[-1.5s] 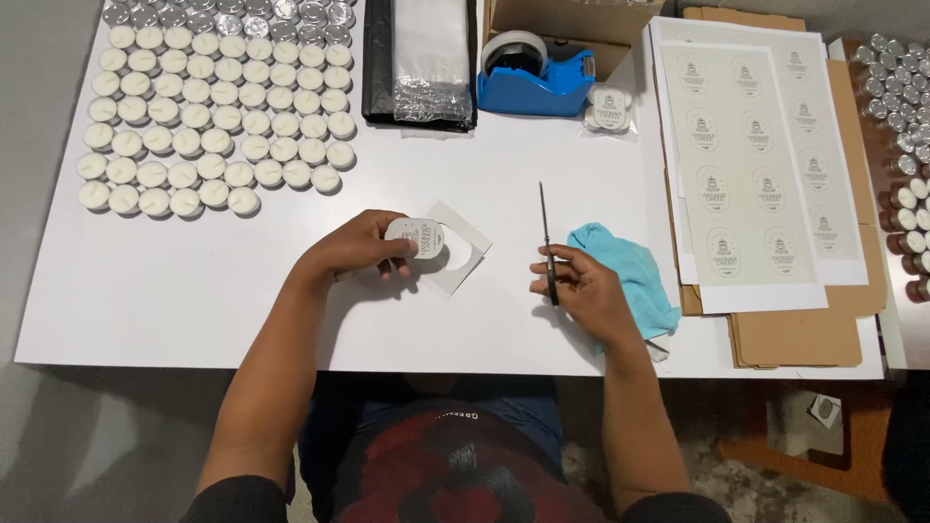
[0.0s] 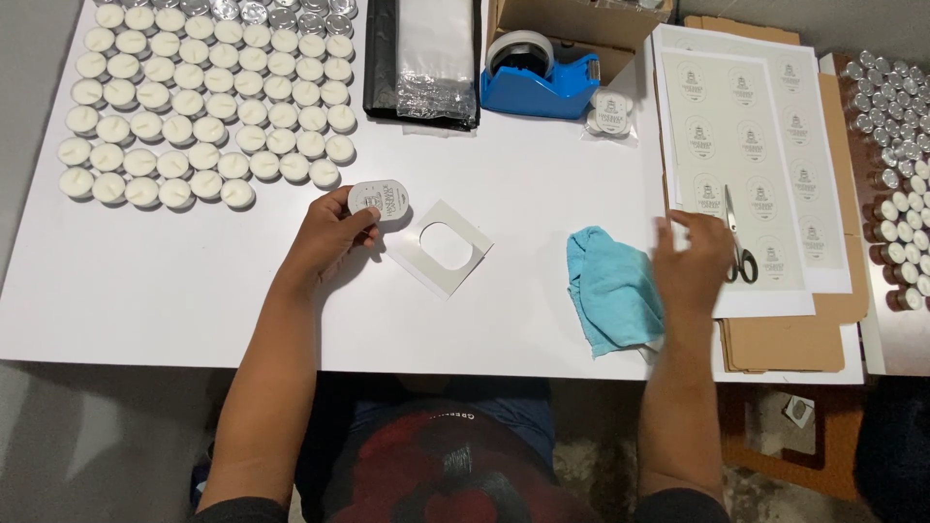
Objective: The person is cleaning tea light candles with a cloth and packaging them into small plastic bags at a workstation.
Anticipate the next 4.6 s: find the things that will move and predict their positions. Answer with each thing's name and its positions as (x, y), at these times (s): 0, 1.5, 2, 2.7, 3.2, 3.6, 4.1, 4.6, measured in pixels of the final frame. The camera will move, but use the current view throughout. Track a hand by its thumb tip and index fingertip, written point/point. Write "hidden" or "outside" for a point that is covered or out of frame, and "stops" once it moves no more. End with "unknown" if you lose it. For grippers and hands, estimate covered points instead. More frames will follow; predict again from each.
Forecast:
oval printed label: (379, 200) (257, 166) (269, 173) (310, 182) (330, 188) (370, 207) (413, 220) (632, 163)
paper offcut with oval hole: (443, 247) (564, 186) (745, 168) (740, 199) stops
left hand: (376, 214)/(377, 197) (260, 180)/(256, 167) (269, 187)/(271, 168) (307, 188)/(294, 172) (326, 196)/(315, 175) (361, 214)/(356, 196) (388, 230)/(387, 210) (382, 217)/(388, 210)
right hand: (665, 222)/(673, 217) (584, 214)/(599, 218) (752, 192)/(782, 184) (733, 196)/(741, 186) (586, 184)/(574, 175) (499, 204)/(494, 201) (435, 220)/(433, 222) (644, 175)/(645, 172)

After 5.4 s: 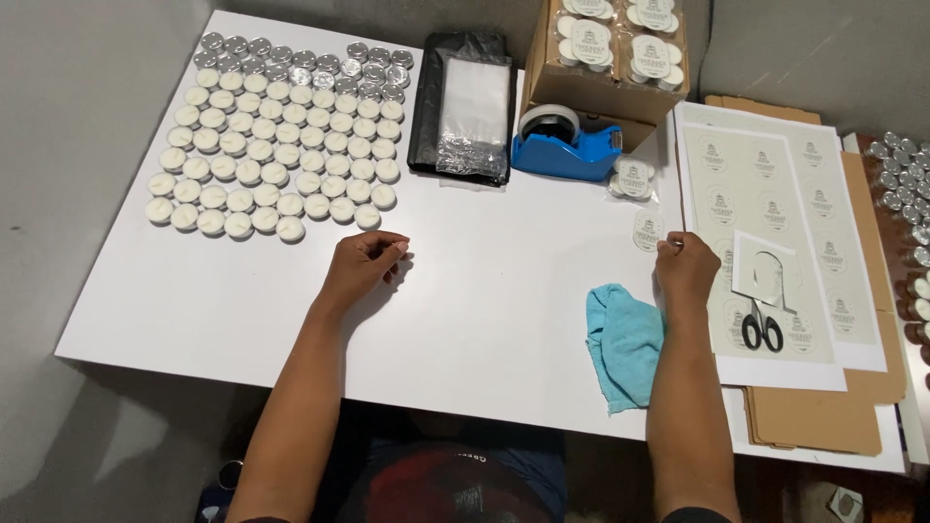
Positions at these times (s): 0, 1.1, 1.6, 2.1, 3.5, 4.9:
light blue cloth: (623, 344) (623, 344) (623, 344) (611, 350) (636, 332) (578, 288)
white tea light candle: (289, 228) (289, 228) (289, 228) (290, 228) (408, 226) (478, 250)
left hand: (403, 250)/(407, 246) (376, 248)/(380, 248) (292, 240)/(271, 221) (301, 237)/(282, 226) (407, 242)/(406, 215) (476, 269)/(482, 242)
right hand: (668, 244)/(673, 238) (670, 244)/(665, 242) (648, 257)/(644, 260) (597, 286)/(597, 281) (639, 289)/(660, 272) (495, 266)/(482, 249)

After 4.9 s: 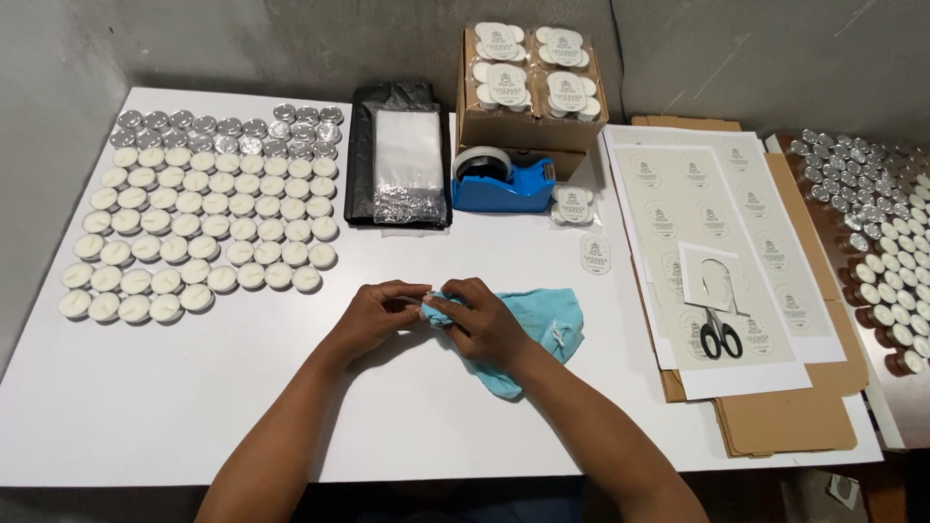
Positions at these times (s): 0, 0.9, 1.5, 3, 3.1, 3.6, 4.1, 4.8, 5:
light blue cloth: (532, 328) (526, 332) (525, 331) (520, 336) (520, 337) (519, 337) (519, 338) (534, 347) (571, 360)
white tea light candle: (427, 302) (426, 307) (429, 307) (428, 314) (426, 311) (431, 311) (430, 319) (415, 290) (411, 287)
left hand: (427, 322)/(430, 293) (430, 316)/(430, 291) (431, 313)/(434, 295) (424, 327)/(433, 301) (423, 320)/(432, 294) (429, 329)/(434, 298) (429, 337)/(434, 304) (411, 311)/(409, 279) (413, 306)/(408, 278)
right hand: (445, 317)/(428, 302) (439, 311)/(429, 292) (439, 328)/(427, 315) (453, 309)/(438, 295) (452, 308)/(436, 295) (455, 322)/(432, 312) (453, 310)/(439, 284) (460, 330)/(449, 305) (506, 330)/(498, 305)

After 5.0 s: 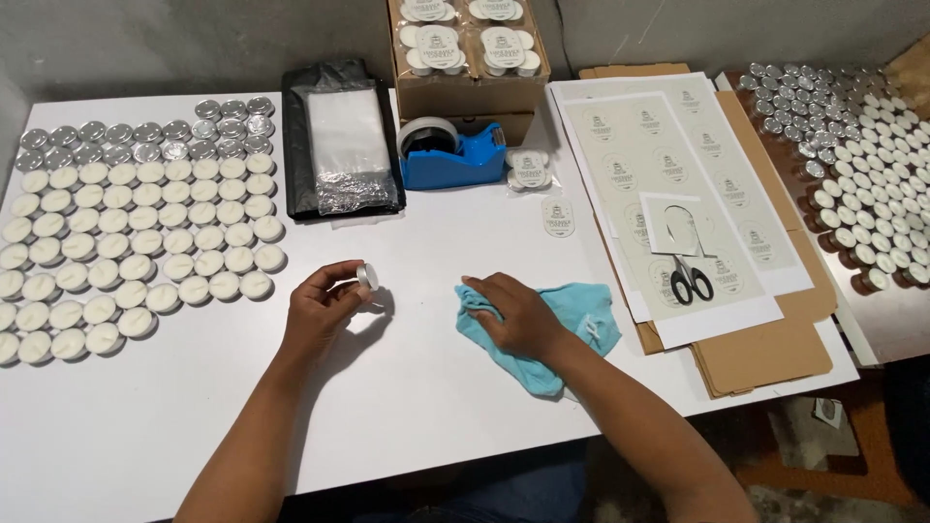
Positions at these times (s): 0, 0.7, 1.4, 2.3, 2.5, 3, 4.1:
light blue cloth: (545, 328) (571, 317) (570, 317) (562, 314) (563, 317) (563, 318) (535, 305)
white tea light candle: (366, 278) (452, 222) (482, 199) stops
white tea light candle: (135, 323) (135, 323) (135, 323) (135, 323) (135, 323) (135, 321) (316, 294)
left hand: (372, 297)/(364, 269) (455, 231)/(445, 208) (485, 216)/(470, 181) (341, 319)/(322, 294) (249, 336)/(226, 323) (152, 328)/(113, 319) (325, 309)/(309, 284)
right hand: (474, 308)/(462, 283) (509, 287)/(504, 276) (511, 286)/(505, 277) (512, 282)/(508, 276) (511, 283)/(506, 277) (510, 283)/(507, 278) (465, 282)/(458, 266)

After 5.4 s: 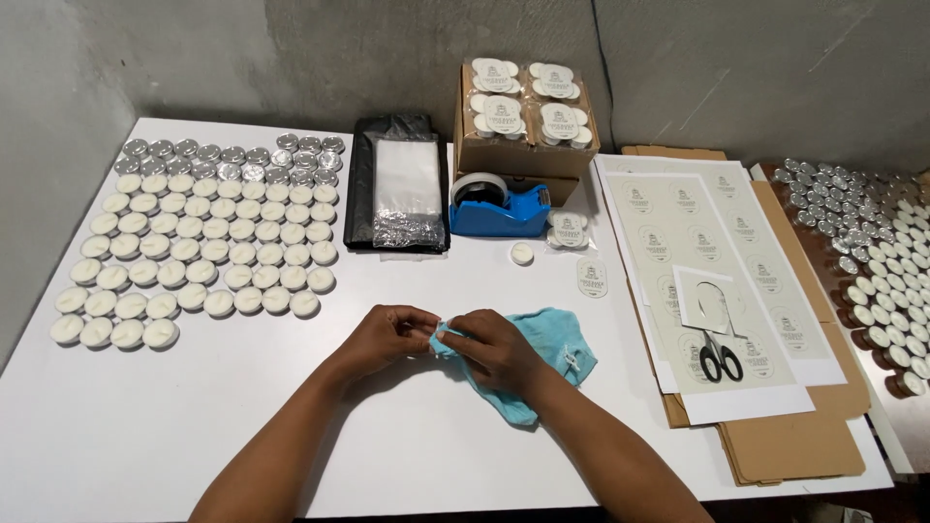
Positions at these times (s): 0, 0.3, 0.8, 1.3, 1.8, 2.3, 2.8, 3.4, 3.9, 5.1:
left hand: (440, 355)/(442, 327) (437, 362)/(442, 331) (440, 347)/(438, 323) (436, 354)/(439, 322) (437, 346)/(438, 320) (436, 355)/(441, 325) (429, 352)/(437, 305) (440, 335)/(438, 310) (440, 338)/(440, 315) (441, 344)/(446, 314)
right hand: (451, 341)/(436, 337) (458, 332)/(441, 325) (457, 333)/(438, 322) (456, 330)/(436, 321) (457, 331)/(437, 319) (455, 336)/(435, 328) (458, 328)/(438, 318) (458, 337)/(449, 332) (454, 341)/(442, 336) (465, 322)/(449, 311)

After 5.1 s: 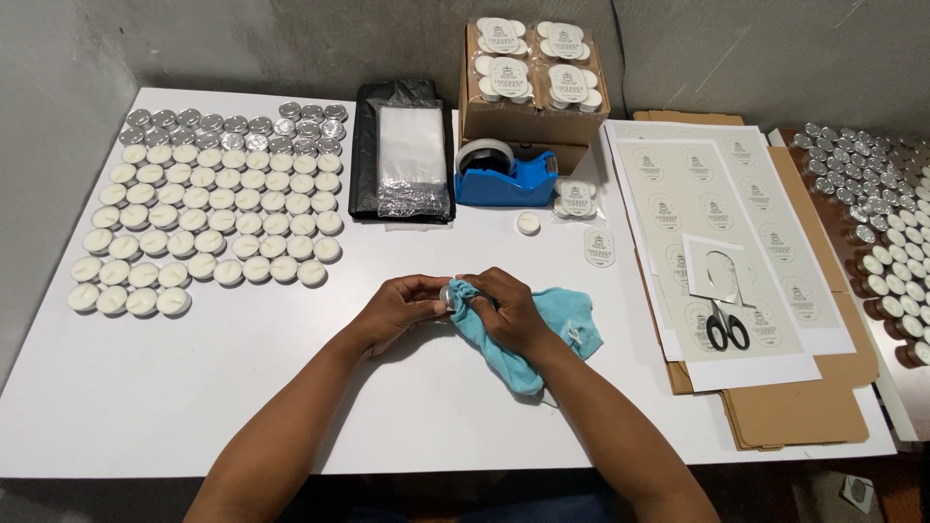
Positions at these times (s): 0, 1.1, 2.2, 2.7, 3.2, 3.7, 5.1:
light blue cloth: (532, 327) (571, 344) (597, 347) stops
white tea light candle: (446, 298) (457, 281) (505, 222) stops
white tea light candle: (173, 302) (173, 302) (173, 302) (173, 302) (173, 302) (175, 300) (324, 316)
left hand: (447, 310)/(451, 281) (456, 291)/(453, 265) (496, 252)/(478, 217) (350, 319)/(327, 297) (201, 325)/(158, 314) (197, 305)/(159, 290) (331, 323)/(307, 308)
right hand: (470, 288)/(455, 277) (505, 316)/(494, 307) (533, 314)/(522, 299) stops

